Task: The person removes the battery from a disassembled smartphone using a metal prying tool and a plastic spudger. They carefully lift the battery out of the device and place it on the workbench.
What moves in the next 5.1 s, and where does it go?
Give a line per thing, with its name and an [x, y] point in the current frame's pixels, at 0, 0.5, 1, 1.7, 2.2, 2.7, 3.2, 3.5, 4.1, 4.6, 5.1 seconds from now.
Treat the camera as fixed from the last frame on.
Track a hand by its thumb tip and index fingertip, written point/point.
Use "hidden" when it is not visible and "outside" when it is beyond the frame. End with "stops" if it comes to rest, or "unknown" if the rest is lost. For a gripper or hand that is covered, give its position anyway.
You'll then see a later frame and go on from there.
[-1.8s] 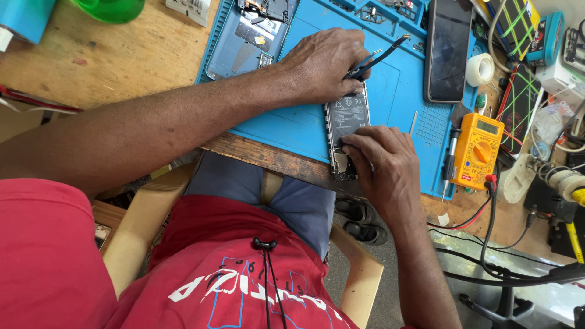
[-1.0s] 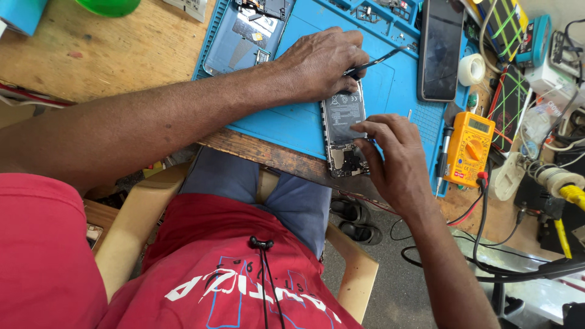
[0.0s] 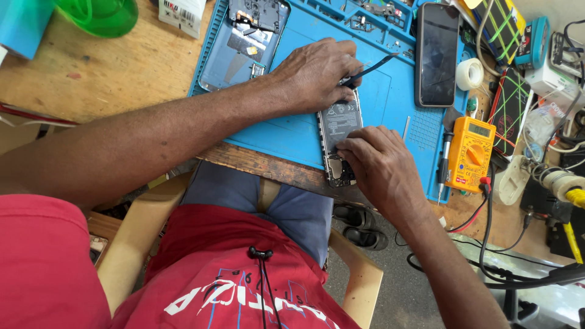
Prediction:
left hand: [352, 100]/[349, 85] [360, 83]/[349, 74] [358, 82]/[352, 77] [349, 89]/[352, 85] [349, 104]/[352, 84] [348, 106]/[355, 84] [348, 107]/[355, 84] [304, 128]/[383, 84] [307, 135]/[372, 116] stops
right hand: [344, 155]/[344, 145] [349, 160]/[348, 151] [355, 162]/[349, 148] [344, 154]/[342, 142] [343, 149]/[347, 141] [343, 148]/[345, 138] [343, 161]/[348, 147] [346, 164]/[349, 158] [345, 164]/[349, 168] [357, 179]/[361, 193] [361, 188]/[368, 205]

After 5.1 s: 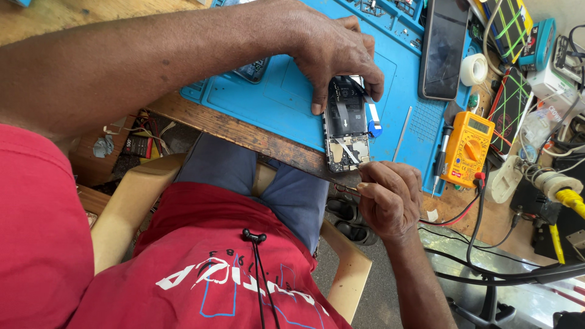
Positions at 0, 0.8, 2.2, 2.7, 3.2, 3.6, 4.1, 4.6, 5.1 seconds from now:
opened smartphone with exposed battery: [346, 120] [347, 132] [352, 93] [351, 104] [351, 111] [353, 112] [354, 107] [337, 92] [345, 91]
thin metal prying tool: [402, 133] [402, 133] [402, 133] [395, 151] [393, 148] [395, 152] [389, 157] [360, 149] [342, 107]
white stretchy adhesive strip: [348, 152] [359, 158] [354, 125] hidden hidden hidden hidden hidden [335, 95]
left hand: [307, 118]/[373, 101] [305, 129]/[375, 101] [343, 133]/[342, 126] [341, 135]/[340, 128] [341, 136]/[341, 127] [342, 135]/[343, 124] [344, 132]/[345, 122] [334, 93]/[334, 84] [333, 104]/[330, 94]
right hand: [361, 171]/[368, 186] [369, 165]/[377, 174] [358, 140]/[372, 128] [413, 152]/[408, 143] [407, 151]/[413, 143] [407, 157]/[416, 152] [402, 164]/[410, 158] [366, 156]/[367, 153] [351, 118]/[352, 111]

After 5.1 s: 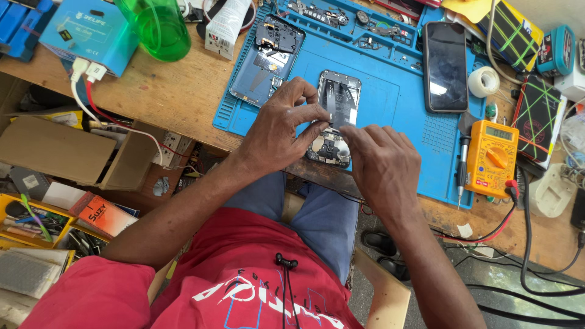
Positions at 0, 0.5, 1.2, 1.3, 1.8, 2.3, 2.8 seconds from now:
thin metal prying tool: [338, 131] [335, 131] [333, 136] [332, 135] [323, 133] [320, 129] [322, 128]
white stretchy adhesive strip: [329, 122] [328, 123] [324, 126] [323, 126] [321, 127] [319, 127] [316, 127]
left hand: [328, 128]/[325, 121] [326, 122]/[322, 122] [318, 123]/[313, 123] [316, 123]/[314, 122] [317, 123]/[314, 127] [313, 114]/[312, 121] [315, 131]/[315, 117]
right hand: [346, 138]/[346, 132] [337, 136]/[341, 132] [330, 138]/[335, 132] [328, 138]/[331, 126] [331, 136]/[329, 129] [314, 131]/[325, 132] [321, 130]/[325, 124]

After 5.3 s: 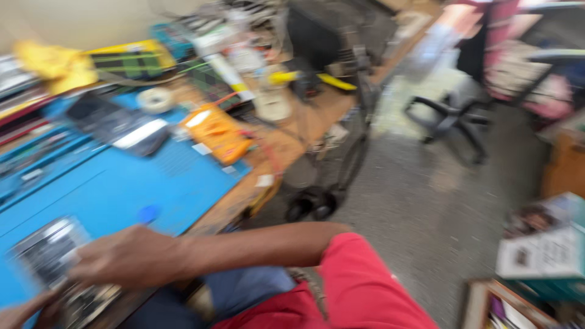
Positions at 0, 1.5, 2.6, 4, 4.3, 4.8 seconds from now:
opened smartphone with exposed battery: [66, 267] [10, 328] [17, 322] [27, 318] stops
thin metal prying tool: hidden [57, 318] outside outside outside outside
left hand: [76, 303]/[72, 292] outside outside outside stops
right hand: [99, 274]/[85, 270] [60, 326]/[52, 318] outside outside outside outside

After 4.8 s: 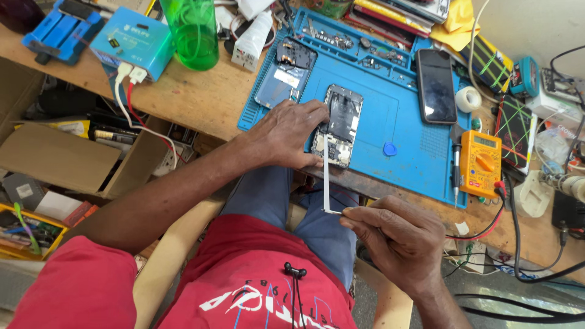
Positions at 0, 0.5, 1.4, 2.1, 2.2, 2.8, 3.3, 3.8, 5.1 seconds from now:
opened smartphone with exposed battery: [338, 125] [340, 121] [329, 143] [336, 115] stops
thin metal prying tool: [336, 213] [339, 214] [344, 151] [336, 129] [336, 128] [338, 128] [338, 125] [338, 124] [331, 173]
white stretchy adhesive strip: [326, 175] [328, 177] [330, 150] [331, 128] [332, 127] [331, 126] [331, 125] [330, 124] [323, 151]
left hand: [319, 165]/[324, 120] [320, 162]/[325, 115] [324, 196]/[320, 122] [324, 132]/[330, 122] [327, 128]/[328, 121] [322, 123]/[324, 120] [320, 122]/[320, 120] [325, 150]/[326, 92] [317, 154]/[317, 98]
right hand: [346, 222]/[351, 210] [347, 226]/[354, 210] [350, 160]/[350, 156] [344, 134]/[343, 132] [342, 134]/[341, 130] [342, 133]/[345, 125] [342, 133]/[346, 123] [340, 131]/[343, 121] [334, 178]/[340, 172]

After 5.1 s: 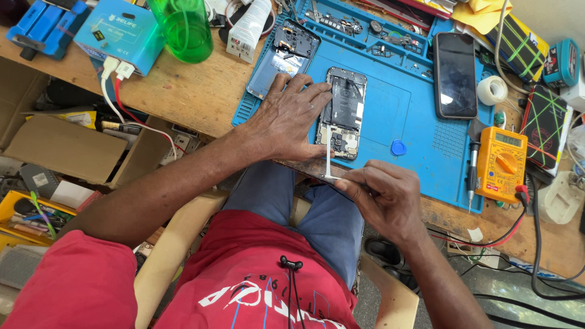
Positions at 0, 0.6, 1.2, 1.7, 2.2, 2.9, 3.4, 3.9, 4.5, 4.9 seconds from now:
thin metal prying tool: [335, 178] [339, 230] [338, 291] outside [350, 190] [347, 131] [348, 130] [346, 129] [348, 132] hidden
white stretchy adhesive strip: [328, 154] [331, 188] [330, 221] [332, 250] [337, 165] [339, 130] [341, 129] [339, 128] [340, 131] hidden
left hand: [323, 155]/[324, 95] [324, 155]/[328, 95] [332, 158]/[330, 95] [332, 158]/[331, 95] [332, 151]/[336, 92] [334, 128]/[328, 122] [329, 131]/[330, 122] [328, 127]/[331, 118] [333, 168]/[333, 103] [310, 157]/[324, 111]
right hand: [339, 183]/[345, 177] [340, 235]/[352, 228] [338, 298]/[352, 284] outside/[357, 326] [353, 201]/[362, 194] [356, 137]/[362, 134] [357, 136]/[360, 131] [356, 132]/[360, 129] [354, 137]/[357, 134] [357, 144]/[359, 128]

